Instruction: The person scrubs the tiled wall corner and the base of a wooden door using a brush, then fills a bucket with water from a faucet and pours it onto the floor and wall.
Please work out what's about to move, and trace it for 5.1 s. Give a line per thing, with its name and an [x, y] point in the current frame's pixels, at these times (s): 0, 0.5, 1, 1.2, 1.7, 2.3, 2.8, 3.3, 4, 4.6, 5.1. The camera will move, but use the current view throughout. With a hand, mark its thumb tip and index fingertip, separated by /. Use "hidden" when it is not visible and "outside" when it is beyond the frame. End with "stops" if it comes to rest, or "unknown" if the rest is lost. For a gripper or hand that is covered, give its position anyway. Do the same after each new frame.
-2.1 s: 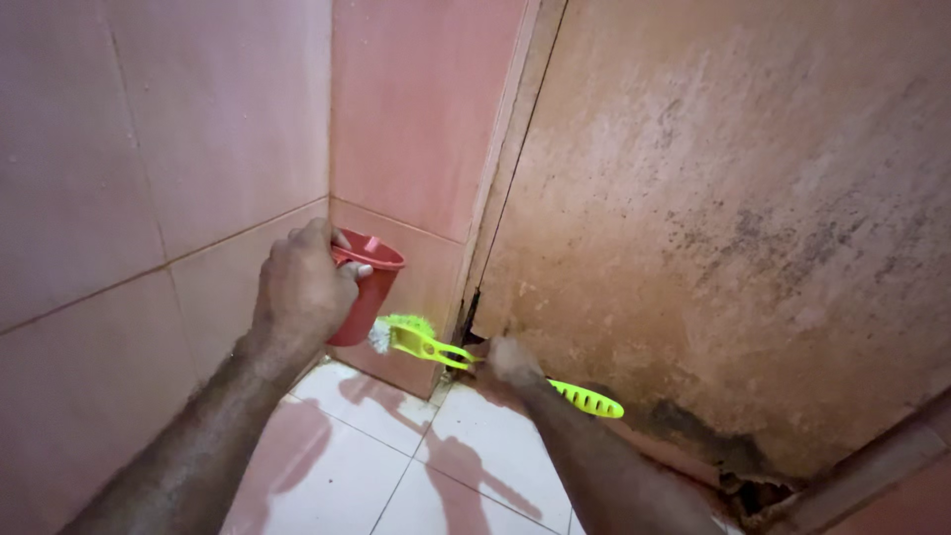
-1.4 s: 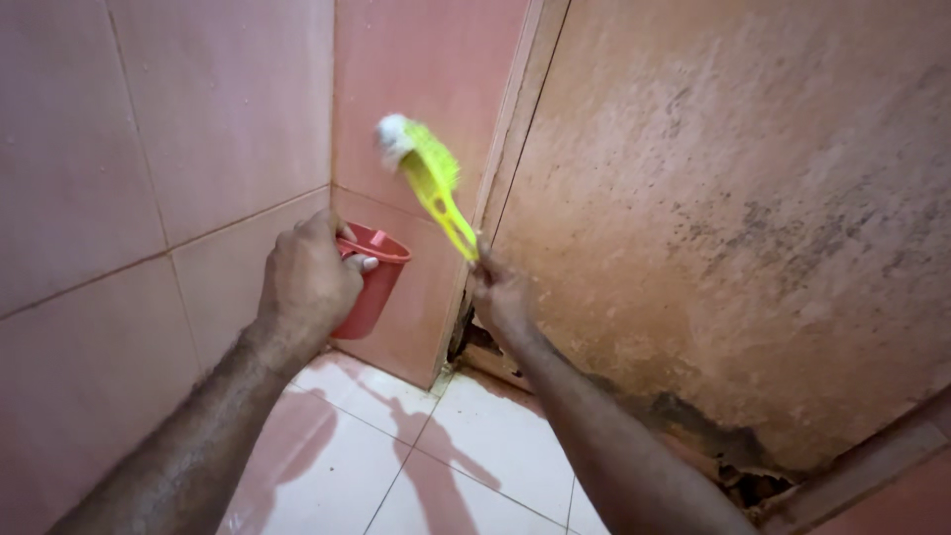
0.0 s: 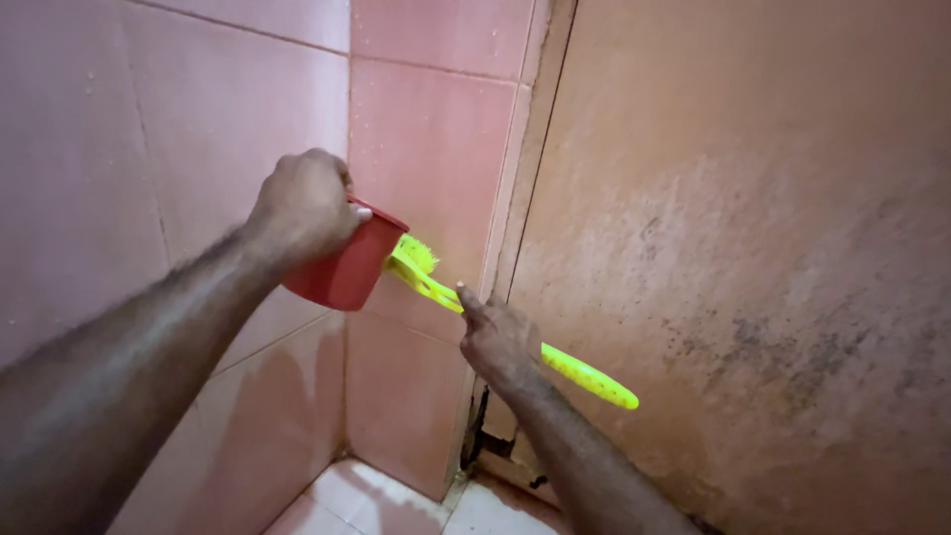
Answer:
red plastic mug: [351, 259] [348, 196] [326, 232] [369, 263] [345, 398] [349, 468] [364, 475] [377, 475] [392, 454] [349, 458] [256, 413]
neon yellow long-handled scrub brush: [490, 321] [490, 332] [491, 361] [475, 371] [454, 423] [457, 498] [455, 500] [465, 498] [486, 489] [462, 445] [342, 451]
left hand: [366, 214]/[344, 196] [426, 219]/[421, 202] [414, 238]/[395, 218] [368, 252]/[342, 238] [331, 393]/[314, 386] [343, 454]/[327, 448] [357, 465]/[343, 456] [374, 467]/[358, 458] [382, 435]/[368, 425] [346, 434]/[321, 422] [252, 370]/[226, 366]
right hand: [467, 318]/[460, 287] [479, 334]/[467, 304] [480, 360]/[462, 327] [473, 375]/[450, 340] [439, 418]/[421, 391] [445, 501]/[424, 471] [446, 504]/[430, 470] [468, 517]/[443, 485] [477, 490]/[456, 461] [466, 464]/[460, 439] [331, 428]/[324, 420]

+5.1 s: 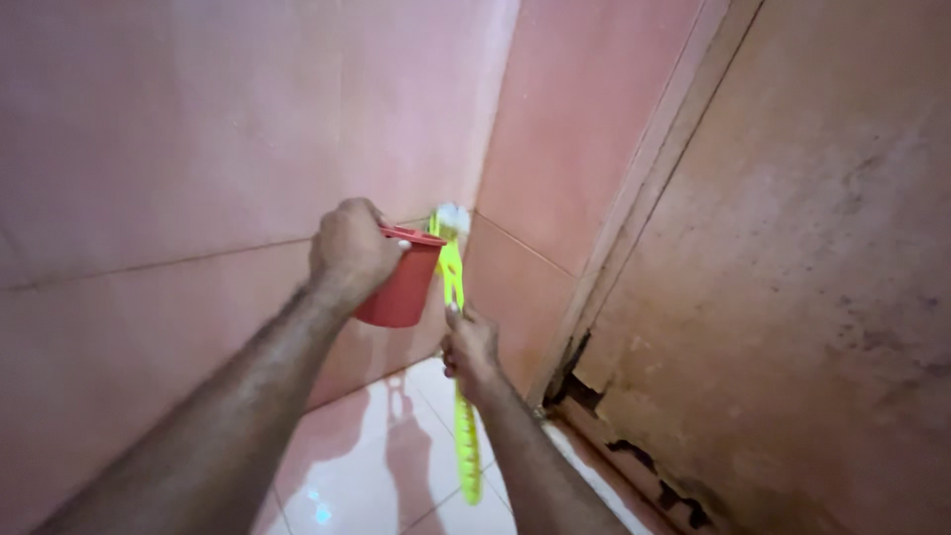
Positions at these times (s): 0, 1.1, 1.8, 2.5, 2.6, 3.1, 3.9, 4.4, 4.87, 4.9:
red plastic mug: [398, 276] [321, 190] [444, 34] [427, 73] [442, 66] [508, 42] outside outside outside outside
neon yellow long-handled scrub brush: [458, 333] [402, 254] [418, 237] [413, 271] [411, 272] [419, 274] [419, 102] [420, 124] [410, 69] [406, 59]
left hand: [400, 239]/[381, 230] [317, 138]/[289, 123] outside [432, 8]/[388, 17] [443, 0]/[399, 22] outside/[453, 0] outside outside outside outside
right hand: [452, 310]/[447, 302] [397, 229]/[399, 210] [419, 211]/[440, 187] [416, 247]/[426, 236] [413, 248]/[433, 234] [416, 258]/[444, 240] [404, 72]/[440, 45] [430, 91]/[449, 70] [410, 42]/[432, 28] [401, 35]/[431, 15]

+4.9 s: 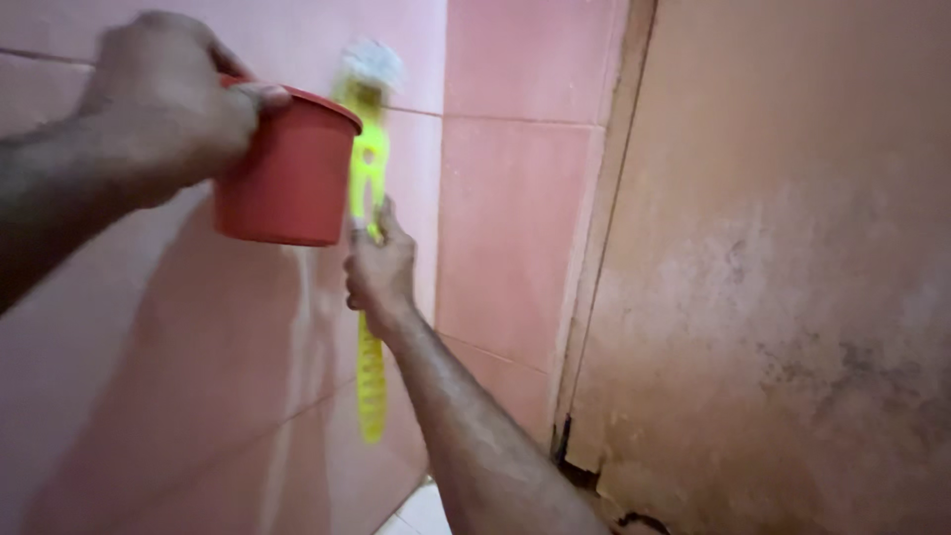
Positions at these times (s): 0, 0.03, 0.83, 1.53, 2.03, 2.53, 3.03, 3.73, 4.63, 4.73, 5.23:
red plastic mug: [287, 165] [281, 164] [308, 210] [287, 212] [274, 236] [305, 313] [292, 401] [326, 402] [330, 417] [331, 413] [315, 413]
neon yellow long-handled scrub brush: [367, 250] [362, 243] [369, 341] [352, 437] [353, 356] [364, 414] [378, 397] [420, 429] [401, 444] [378, 427] [344, 500]
left hand: [282, 103]/[237, 105] [280, 105]/[237, 107] [313, 155]/[275, 152] [280, 169]/[240, 166] [273, 195]/[237, 192] [302, 266]/[268, 259] [277, 354]/[247, 344] [310, 358]/[306, 347] [318, 379]/[309, 372] [319, 374]/[308, 369] [299, 372]/[285, 362]
right hand: [365, 232]/[381, 215] [357, 228]/[378, 206] [368, 312]/[371, 304] [361, 395]/[354, 388] [353, 336]/[369, 316] [361, 373]/[385, 349] [370, 379]/[393, 346] [411, 402]/[419, 391] [405, 422]/[418, 406] [375, 416]/[385, 390] [348, 457]/[336, 480]

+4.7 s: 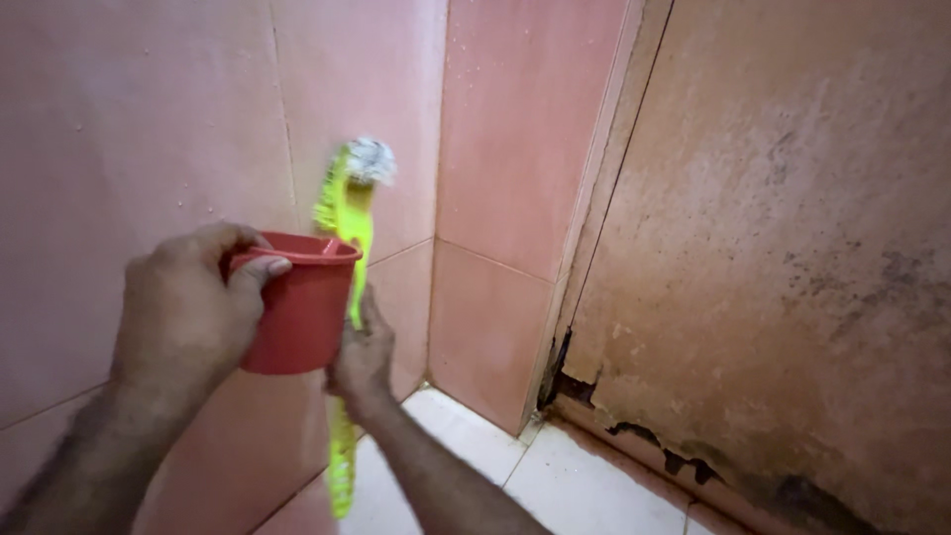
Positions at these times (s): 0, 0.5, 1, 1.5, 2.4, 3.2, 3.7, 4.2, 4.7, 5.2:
red plastic mug: [296, 303] [277, 303] [232, 325] [280, 334] [328, 361] [331, 374] [341, 376] [306, 397] [263, 366] [270, 365]
neon yellow long-handled scrub brush: [352, 321] [318, 394] [299, 375] [345, 351] [375, 359] [372, 399] [380, 423] [355, 437] [335, 409] [309, 428]
left hand: [277, 257]/[263, 251] [251, 254]/[233, 242] [203, 276]/[186, 263] [259, 289]/[249, 280] [312, 326]/[298, 314] [316, 344]/[306, 333] [326, 352]/[313, 340] [293, 364]/[283, 352] [249, 322]/[235, 307] [248, 329]/[239, 316]
right hand: [348, 310]/[358, 283] [320, 351]/[308, 374] [314, 338]/[292, 370] [352, 332]/[344, 357] [378, 345]/[363, 366] [384, 378]/[368, 399] [389, 394]/[365, 409] [377, 392]/[349, 415] [353, 377]/[330, 413] [311, 407]/[286, 425]

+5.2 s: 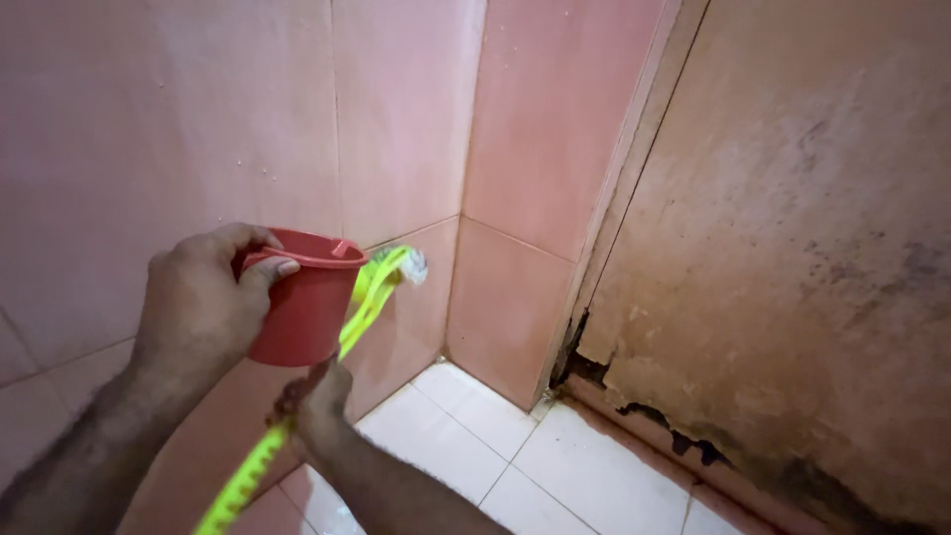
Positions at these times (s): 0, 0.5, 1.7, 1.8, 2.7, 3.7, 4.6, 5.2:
red plastic mug: [303, 297] [326, 321] [383, 341] [386, 334] [321, 312] [367, 358] [383, 334] [401, 291]
neon yellow long-handled scrub brush: [325, 372] [351, 395] [393, 428] [373, 401] [332, 392] [402, 422] [406, 392] [407, 393]
left hand: [284, 259]/[274, 248] [312, 293]/[307, 281] [373, 320]/[363, 308] [374, 310]/[368, 301] [307, 277]/[297, 264] [357, 336]/[348, 324] [372, 294]/[362, 291] [357, 262]/[351, 275]
right hand: [328, 353]/[304, 367] [367, 370]/[338, 396] [407, 401]/[385, 418] [385, 388]/[363, 409] [343, 364]/[315, 396] [415, 391]/[393, 416] [403, 365]/[396, 392] [413, 365]/[397, 391]

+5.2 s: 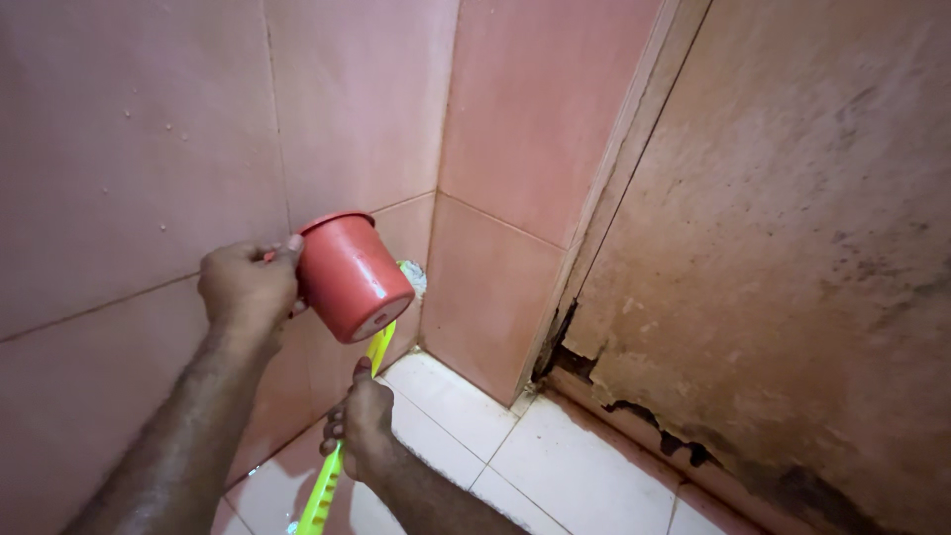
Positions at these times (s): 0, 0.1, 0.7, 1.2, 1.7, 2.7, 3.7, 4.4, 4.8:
red plastic mug: [354, 276] [351, 269] [416, 257] [380, 275] [307, 296] [303, 307] [218, 288] [278, 327] [305, 348]
neon yellow long-handled scrub brush: [361, 392] [362, 386] [360, 394] [344, 394] [337, 357] [346, 353] [271, 397] [281, 408] [310, 427]
left hand: [298, 240]/[292, 256] [300, 235]/[296, 254] [371, 231]/[365, 247] [354, 236]/[334, 230] [282, 246]/[255, 233] [309, 288]/[262, 275] [226, 263]/[171, 244] [276, 313]/[238, 293] [307, 340]/[271, 322]
right hand: [369, 360]/[350, 389] [369, 359]/[350, 395] [368, 374]/[352, 404] [357, 362]/[337, 391] [344, 332]/[326, 352] [356, 312]/[325, 329] [296, 363]/[257, 390] [270, 396]/[247, 420] [313, 418]/[286, 437]

